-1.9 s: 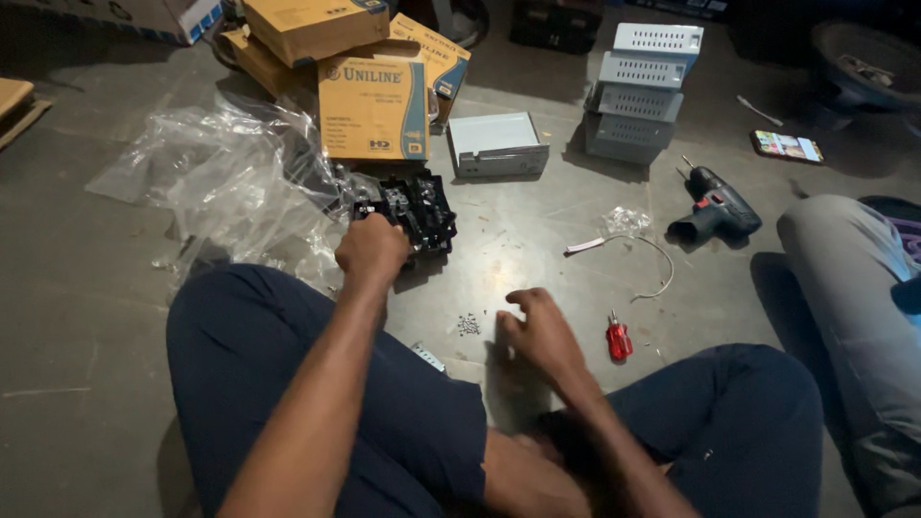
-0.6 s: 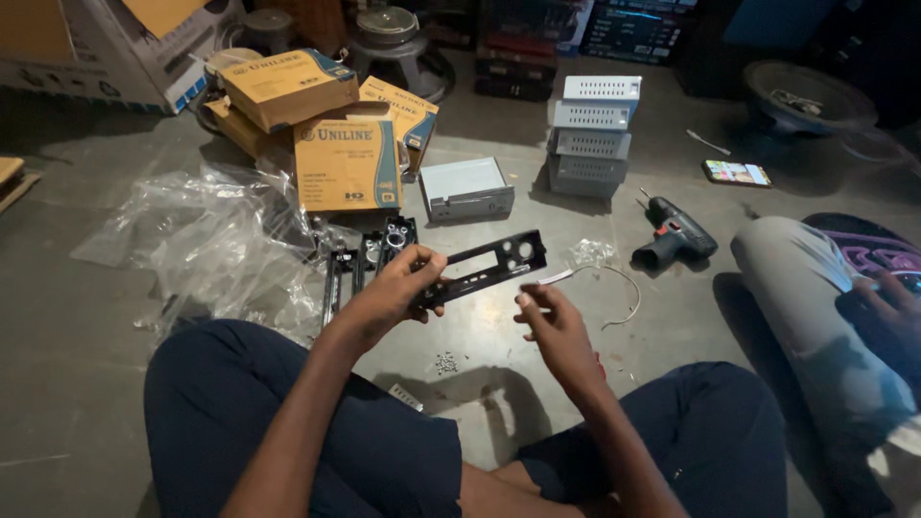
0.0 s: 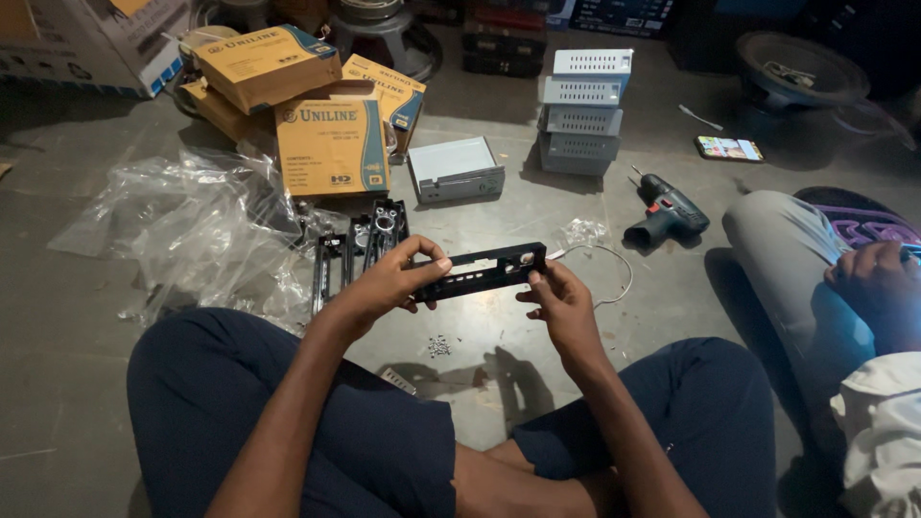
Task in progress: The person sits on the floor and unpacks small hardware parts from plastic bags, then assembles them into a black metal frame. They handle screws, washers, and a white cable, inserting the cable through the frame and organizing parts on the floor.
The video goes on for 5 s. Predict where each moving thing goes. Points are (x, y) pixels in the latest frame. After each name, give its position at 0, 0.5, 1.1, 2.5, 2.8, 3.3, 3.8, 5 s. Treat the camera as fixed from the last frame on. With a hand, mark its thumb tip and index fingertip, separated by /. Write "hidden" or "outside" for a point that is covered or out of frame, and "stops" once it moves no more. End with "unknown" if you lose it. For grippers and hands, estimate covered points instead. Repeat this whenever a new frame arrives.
black faceplate frame: (479, 272) (481, 278) (482, 281) (461, 269) (459, 259) (446, 238) (451, 244) (461, 251)
white strip with thin cable: (557, 255) (557, 255) (557, 255) (530, 278) (540, 257) (549, 251) (526, 255) (503, 264)
left hand: (449, 265)/(441, 269) (453, 276)/(443, 275) (455, 280)/(445, 279) (437, 258)/(431, 267) (422, 237)/(422, 256) (393, 216)/(412, 241) (403, 218)/(420, 239) (415, 221)/(432, 249)
right hand: (532, 275)/(525, 265) (534, 279)/(525, 268) (534, 280)/(527, 268) (538, 283)/(536, 275) (543, 250)/(538, 249) (559, 252)/(542, 248) (542, 261)/(527, 251) (519, 272)/(506, 264)

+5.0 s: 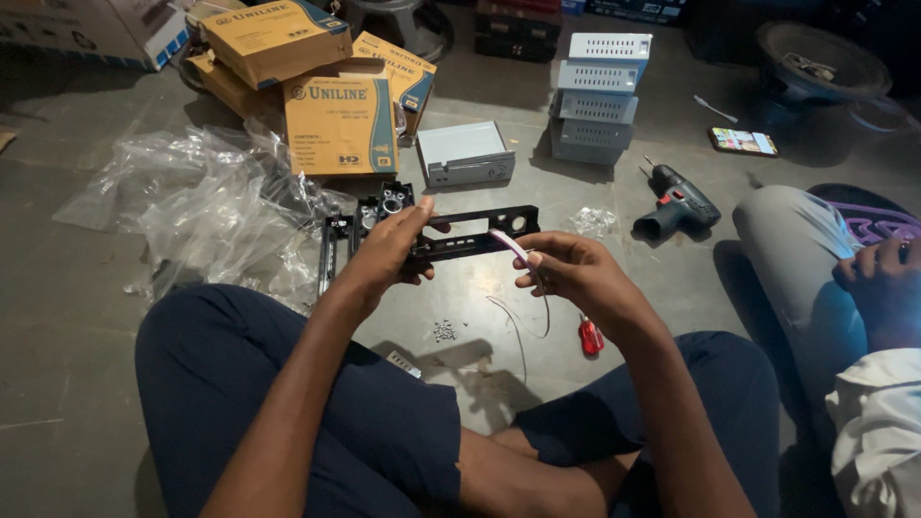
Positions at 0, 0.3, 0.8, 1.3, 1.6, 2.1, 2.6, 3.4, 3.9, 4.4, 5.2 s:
black faceplate frame: (472, 233) (473, 233) (472, 230) (469, 203) (500, 217) (492, 221) (477, 234) (413, 217) (423, 228) (415, 234) (396, 227)
white strip with thin cable: (515, 248) (519, 249) (523, 247) (557, 220) (517, 235) (504, 241) (491, 242) (437, 232) (436, 245) (425, 248) (407, 241)
left hand: (427, 200)/(442, 231) (427, 201)/(442, 231) (430, 204)/(440, 234) (436, 210)/(444, 218) (478, 249)/(479, 213) (483, 264)/(488, 217) (490, 257)/(487, 228) (432, 225)/(442, 226) (431, 242)/(437, 240) (427, 252)/(423, 245) (403, 245)/(409, 236)
right hand: (531, 256)/(518, 248) (532, 256)/(523, 248) (534, 255)/(531, 243) (556, 234)/(549, 234) (521, 243)/(518, 242) (507, 257)/(512, 233) (495, 262)/(509, 225) (475, 310)/(476, 320) (534, 269)/(536, 261) (609, 261)/(603, 247) (633, 233)/(618, 230)

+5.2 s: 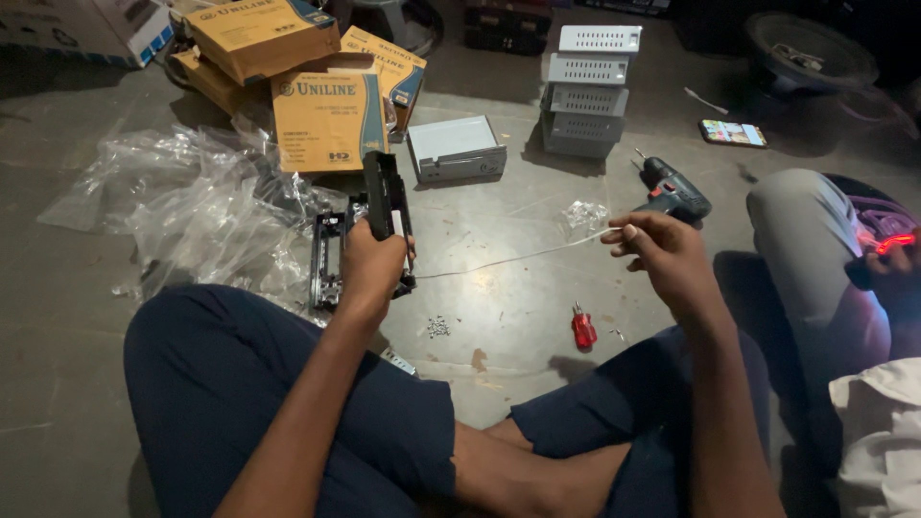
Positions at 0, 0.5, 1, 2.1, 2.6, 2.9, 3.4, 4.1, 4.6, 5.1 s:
black faceplate frame: (389, 223) (388, 225) (437, 239) (460, 249) (461, 254) (448, 248) (418, 242) (435, 236) (463, 249) (469, 252)
white strip with thin cable: (400, 237) (399, 239) (447, 254) (470, 263) (470, 268) (454, 258) (427, 255) (442, 248) (470, 256) (473, 270)
left hand: (395, 242)/(402, 233) (396, 242)/(408, 233) (445, 253)/(447, 249) (461, 259)/(467, 252) (465, 260)/(458, 256) (451, 261)/(452, 257) (420, 250)/(430, 251) (436, 247)/(441, 245) (462, 259)/(464, 256) (473, 265)/(475, 262)
right hand: (627, 229)/(613, 225) (620, 232)/(607, 226) (518, 257)/(518, 222) (463, 288)/(472, 234) (466, 285)/(477, 240) (484, 273)/(502, 229) (717, 278)/(771, 266) (641, 236)/(655, 227) (481, 260)/(487, 232) (476, 261)/(484, 245)

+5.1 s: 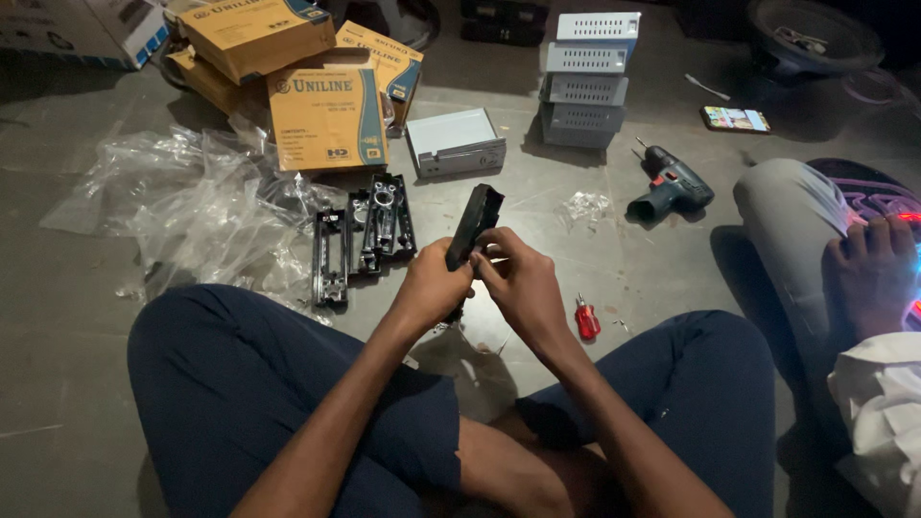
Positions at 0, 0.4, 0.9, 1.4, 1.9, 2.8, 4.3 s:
black faceplate frame: (468, 248) (470, 249) (466, 250) (473, 252) (473, 253) (459, 254) (440, 234)
left hand: (473, 260)/(474, 257) (470, 266)/(471, 260) (467, 272)/(463, 255) (471, 276)/(465, 259) (475, 272)/(466, 260) (460, 272)/(461, 256) (455, 253)/(445, 244)
right hand: (475, 256)/(482, 240) (477, 256)/(483, 243) (477, 265)/(481, 244) (481, 258)/(486, 246) (483, 257)/(487, 246) (621, 216)/(616, 215) (512, 247)/(500, 261)

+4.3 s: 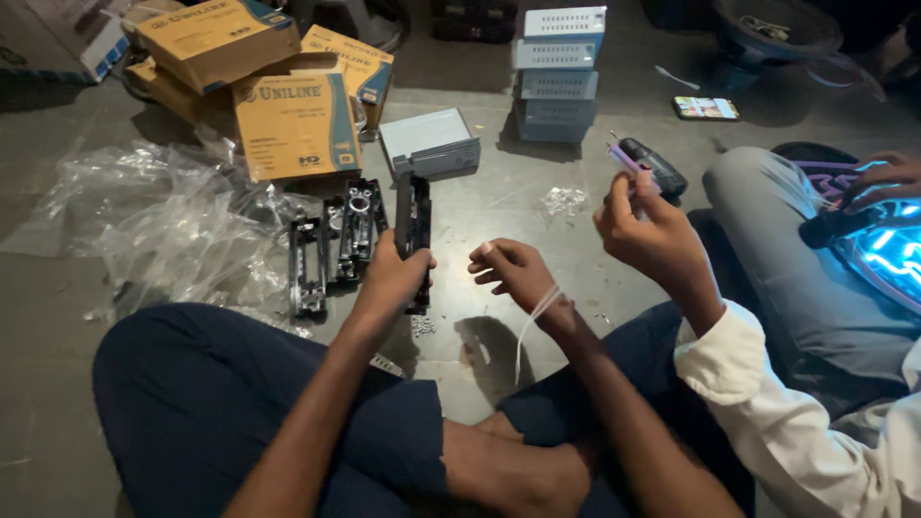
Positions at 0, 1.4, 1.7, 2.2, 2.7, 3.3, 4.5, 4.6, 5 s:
black faceplate frame: (413, 237) (447, 263) (438, 256) (445, 259) (446, 259) (436, 243) stops
left hand: (428, 257)/(418, 247) (437, 297)/(437, 277) (427, 288)/(419, 255) (440, 287)/(427, 258) (444, 284)/(430, 261) (451, 271)/(423, 245) (447, 264)/(425, 244) (447, 262)/(425, 249) (448, 259)/(423, 259)
right hand: (486, 247)/(475, 262) (463, 261)/(457, 275) (458, 265)/(452, 275) (456, 268)/(452, 277) (457, 271)/(452, 280) (456, 276)/(448, 274) stops

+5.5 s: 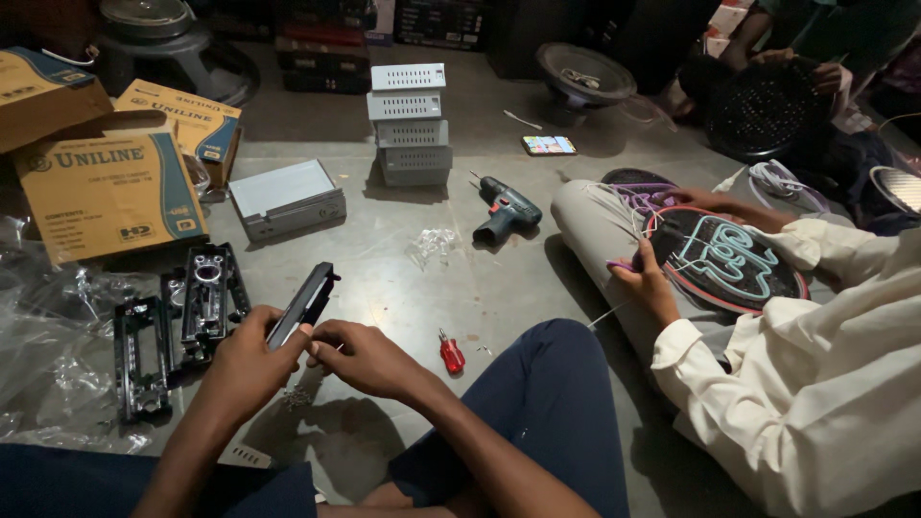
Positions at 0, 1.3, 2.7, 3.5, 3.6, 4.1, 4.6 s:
black faceplate frame: (299, 312) (304, 315) (302, 316) (283, 317) (273, 315) (255, 296) (287, 318)
left hand: (307, 328)/(288, 328) (309, 322)/(297, 332) (306, 325)/(295, 331) (282, 320)/(265, 305) (269, 312)/(259, 303) (265, 307)/(247, 296) (293, 314)/(283, 337)
right hand: (313, 346)/(309, 345) (316, 348)/(312, 347) (312, 350)/(311, 347) (301, 350)/(303, 349) (295, 357)/(298, 353) (302, 345)/(301, 342) (302, 354)/(305, 352)

